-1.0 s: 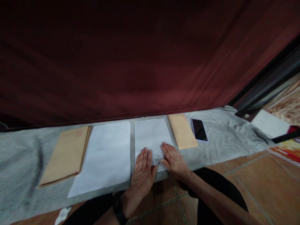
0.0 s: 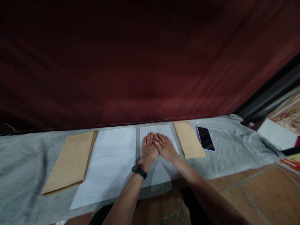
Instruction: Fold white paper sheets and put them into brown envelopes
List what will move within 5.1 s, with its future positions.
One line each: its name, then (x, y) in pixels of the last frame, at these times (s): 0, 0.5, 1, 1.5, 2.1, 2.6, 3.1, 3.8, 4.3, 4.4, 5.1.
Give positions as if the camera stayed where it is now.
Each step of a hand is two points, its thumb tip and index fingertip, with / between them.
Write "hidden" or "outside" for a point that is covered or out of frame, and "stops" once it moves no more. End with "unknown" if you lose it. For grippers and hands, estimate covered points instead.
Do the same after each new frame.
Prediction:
white paper sheet: (158, 152) (158, 152) (159, 153) (160, 154) (159, 147) (158, 143) (156, 140) stops
left hand: (155, 144)/(155, 136) (148, 142)/(145, 134) (134, 172)/(151, 158) (141, 192)/(156, 171) (146, 161)/(146, 165) (145, 148)/(144, 148) (142, 145)/(140, 151) (139, 139)/(140, 142) (139, 139)/(138, 140) (140, 139)/(138, 139) (155, 144)/(150, 135)
right hand: (156, 143)/(154, 136) (161, 141)/(165, 133) (169, 144)/(164, 138) (173, 148)/(165, 140) (177, 151)/(170, 146) (174, 145)/(175, 151) (172, 141)/(172, 142) (170, 136)/(170, 131) (155, 143)/(154, 135) (155, 143)/(154, 136) (159, 142)/(159, 134)

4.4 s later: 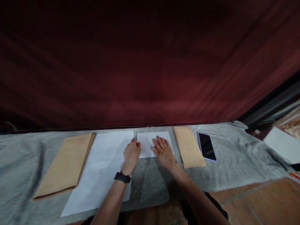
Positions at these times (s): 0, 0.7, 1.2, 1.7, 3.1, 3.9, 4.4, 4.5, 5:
white paper sheet: (153, 144) (154, 144) (154, 144) (154, 143) (155, 144) (155, 144) (155, 141) (157, 136) (155, 164)
left hand: (138, 144)/(136, 144) (153, 149)/(149, 140) (146, 148)/(142, 141) (152, 144)/(151, 135) (153, 151)/(150, 141) (154, 153)/(150, 143) (153, 150)/(148, 140) (149, 146)/(145, 136) (148, 146)/(150, 141)
right hand: (153, 149)/(153, 140) (158, 147)/(158, 139) (164, 145)/(168, 138) (154, 141)/(154, 135) (160, 148)/(163, 138) (168, 146)/(172, 138) (170, 139)/(168, 139) (174, 137)/(172, 137) (166, 185)/(160, 182)

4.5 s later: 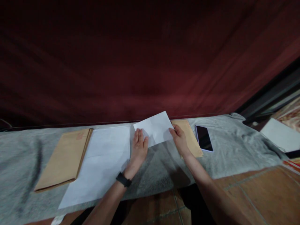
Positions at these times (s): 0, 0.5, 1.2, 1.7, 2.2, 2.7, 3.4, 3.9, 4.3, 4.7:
white paper sheet: (154, 129) (152, 156) (152, 161) (152, 160) stops
left hand: (146, 139)/(142, 130) (144, 139)/(147, 134) (156, 149)/(158, 140) (152, 146)/(155, 139) (154, 181)/(155, 166) (157, 187)/(155, 167) (156, 184)/(156, 167) (156, 161)/(157, 149) (146, 154)/(143, 143) (145, 153)/(142, 143)
right hand: (171, 129)/(169, 129) (162, 175)/(157, 172) (162, 183)/(153, 175) (162, 181)/(153, 172) (162, 181)/(153, 172) (162, 182)/(153, 169) (161, 181)/(153, 170) (160, 157)/(155, 149) (156, 150)/(157, 140) (158, 149)/(159, 139)

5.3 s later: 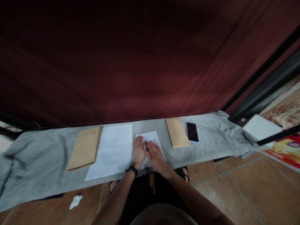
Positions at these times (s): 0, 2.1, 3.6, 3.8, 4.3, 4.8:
white paper sheet: (150, 148) (149, 130) (151, 151) stops
left hand: (144, 144)/(143, 137) (140, 158)/(135, 147) (150, 159)/(153, 150) (152, 172)/(156, 161) (148, 164)/(156, 158) (151, 168)/(155, 158)
right hand: (149, 152)/(149, 144) (159, 129)/(157, 129) (167, 162)/(156, 158) (166, 164)/(157, 158) (159, 154)/(154, 147) (151, 143)/(148, 137)

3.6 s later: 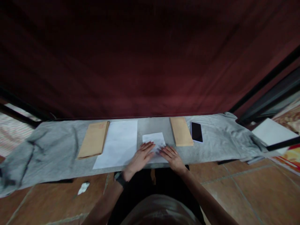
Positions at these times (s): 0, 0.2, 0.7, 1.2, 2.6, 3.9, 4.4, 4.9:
left hand: (154, 154)/(157, 146) (155, 167)/(159, 157) (151, 159)/(159, 154) (154, 163)/(158, 154) (156, 167)/(162, 156) (143, 164)/(151, 157) (144, 158)/(149, 155) (146, 155)/(148, 154)
right hand: (169, 159)/(160, 154) (168, 161)/(160, 154) (162, 150)/(158, 143) (154, 139)/(153, 134) (163, 164)/(161, 153) (169, 162)/(163, 156) (171, 158)/(165, 154) (169, 155)/(164, 153)

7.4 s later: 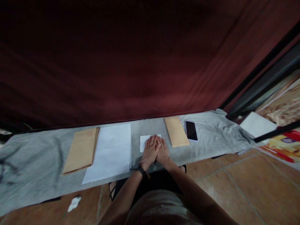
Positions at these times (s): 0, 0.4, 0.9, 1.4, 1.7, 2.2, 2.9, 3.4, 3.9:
left hand: (158, 144)/(157, 137) (151, 144)/(148, 137) (148, 145)/(145, 137) (146, 146)/(145, 137) (148, 145)/(145, 137) (158, 151)/(156, 141) (147, 157)/(147, 146) (153, 153)/(151, 144) (155, 145)/(152, 138)
right hand: (154, 148)/(153, 139) (154, 145)/(155, 137) (158, 143)/(161, 136) (148, 146)/(148, 139) (156, 145)/(157, 137) (159, 146)/(159, 137) (150, 154)/(149, 145) (160, 156)/(159, 146) (160, 155)/(159, 146)

